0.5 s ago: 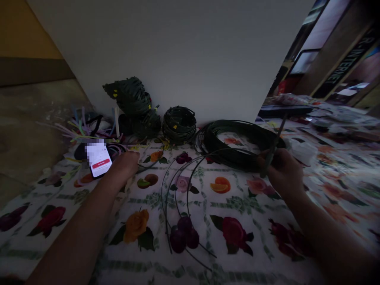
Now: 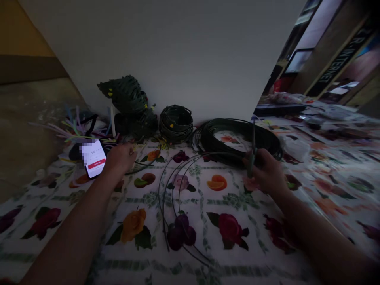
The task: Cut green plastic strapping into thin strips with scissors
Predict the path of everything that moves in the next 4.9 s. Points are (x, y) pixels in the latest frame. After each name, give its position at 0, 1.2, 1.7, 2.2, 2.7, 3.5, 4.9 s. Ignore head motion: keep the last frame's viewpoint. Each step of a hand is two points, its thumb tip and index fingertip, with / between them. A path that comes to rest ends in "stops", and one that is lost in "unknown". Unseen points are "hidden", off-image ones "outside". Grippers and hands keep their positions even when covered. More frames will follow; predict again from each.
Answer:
green-handled scissors: (254, 148) (239, 153) (240, 154) (238, 155) (242, 151) (197, 130) (185, 137)
wide green plastic strap: hidden (134, 170) (147, 156) (150, 129) (154, 89) (221, 126) (213, 122)
wide green plastic strap: hidden hidden hidden hidden (143, 96) (202, 124) (194, 127)
bunch of thin green strips: (181, 165) (181, 171) (185, 175) (186, 176) (181, 181) stops
left hand: (136, 152)/(133, 154) (126, 149)/(125, 151) (139, 168)/(137, 168) unknown
right hand: (244, 160)/(247, 157) (236, 163)/(243, 164) (236, 163)/(243, 165) (236, 163)/(241, 164) (237, 161)/(244, 162) (184, 146)/(191, 144) (174, 159)/(182, 153)

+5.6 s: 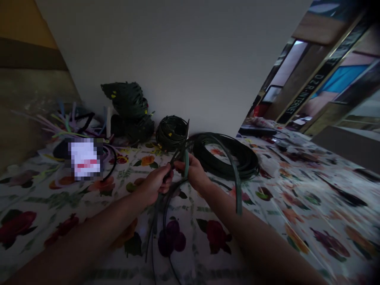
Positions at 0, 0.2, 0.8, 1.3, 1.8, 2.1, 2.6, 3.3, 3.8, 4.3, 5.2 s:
green-handled scissors: (186, 150) (188, 148) (177, 144) (171, 139) (154, 123) (147, 117) (169, 174) (199, 187) (192, 202) stops
wide green plastic strap: (211, 135) (214, 140) (196, 129) (160, 119) (59, 101) (82, 92) (131, 126) (144, 150) (119, 135) (119, 131) (119, 129)
wide green plastic strap: (190, 140) (191, 140) (181, 133) (160, 140) (148, 140) hidden hidden hidden hidden hidden hidden
left hand: (173, 163)/(171, 177) (172, 163)/(171, 176) (164, 158)/(164, 168) (158, 154)/(160, 161) (114, 135)/(120, 140) (112, 133)/(120, 140) (144, 143)/(149, 150) (168, 157)/(164, 164) (150, 144)/(147, 148) (152, 146)/(149, 151) (154, 148)/(152, 154)
right hand: (174, 164)/(178, 162) (175, 161)/(180, 161) (165, 154)/(171, 153) (161, 151)/(166, 149) (151, 137)/(157, 136) (144, 130)/(149, 129) (159, 192)/(165, 188) (193, 198)/(200, 198) (191, 213)/(202, 210) (191, 212)/(202, 215) (190, 214)/(200, 217)

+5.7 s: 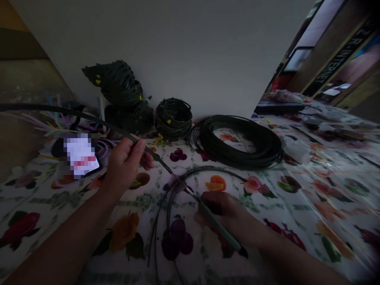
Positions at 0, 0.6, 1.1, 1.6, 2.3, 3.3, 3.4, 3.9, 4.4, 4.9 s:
wide green plastic strap: (95, 120) (95, 119) (94, 117) (93, 117) (93, 118) (97, 122) (97, 122) (97, 121) (92, 118) (84, 116)

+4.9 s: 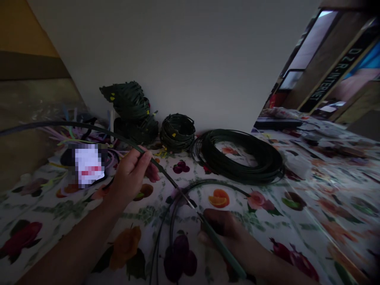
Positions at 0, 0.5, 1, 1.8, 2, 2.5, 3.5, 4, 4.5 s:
wide green plastic strap: (104, 131) (107, 135) (106, 136) (106, 126) (107, 130) (106, 128) (112, 132) (111, 133) (117, 134)
left hand: (153, 153)/(151, 159) (159, 156)/(156, 162) (156, 155)/(154, 162) (156, 155)/(154, 163) (158, 155)/(155, 163) (156, 155)/(154, 162) (162, 159)/(159, 166) (161, 158)/(159, 166) (168, 161)/(164, 170)
right hand: (197, 233)/(214, 237) (201, 241)/(211, 238) (197, 236)/(212, 239) stops

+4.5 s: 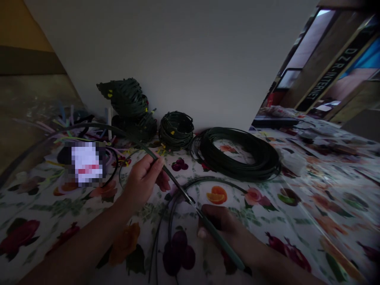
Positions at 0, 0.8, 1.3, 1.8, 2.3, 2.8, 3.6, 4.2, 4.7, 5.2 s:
wide green plastic strap: (116, 131) (107, 125) (109, 127) (107, 125) (108, 127) (113, 127) (115, 128) (116, 128) (118, 136) (116, 134)
left hand: (167, 158)/(163, 168) (151, 150)/(149, 156) (153, 151)/(150, 157) (153, 151)/(149, 157) (157, 153)/(153, 161) (158, 154)/(154, 161) (164, 158)/(158, 167) (163, 157)/(157, 167) (155, 152)/(152, 159) (155, 152)/(151, 159)

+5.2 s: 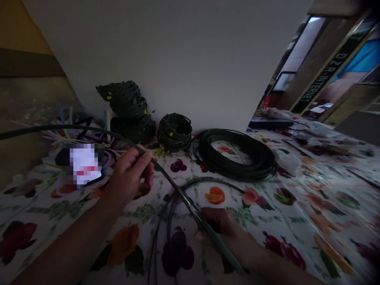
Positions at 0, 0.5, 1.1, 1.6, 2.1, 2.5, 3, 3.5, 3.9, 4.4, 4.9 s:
wide green plastic strap: (116, 135) (118, 134) (117, 132) (120, 134) (119, 134) (119, 132) (123, 136) (121, 134) (122, 134) (125, 133) (125, 132)
left hand: (154, 153)/(150, 160) (160, 157)/(155, 166) (160, 158)/(154, 167) (164, 159)/(158, 170) (165, 159)/(158, 169) (155, 153)/(150, 162) (156, 155)/(153, 162) (156, 156)/(152, 162) (156, 155)/(152, 162) (161, 158)/(155, 167) (160, 158)/(155, 166)
right hand: (192, 237)/(210, 235) (197, 237)/(207, 234) (194, 237)/(210, 236) (193, 236)/(202, 235) (191, 232)/(207, 236) (192, 235)/(206, 237) (194, 238)/(207, 237) (192, 237)/(207, 239) (191, 239)/(209, 240) (193, 238)/(205, 238) (192, 238)/(209, 239)

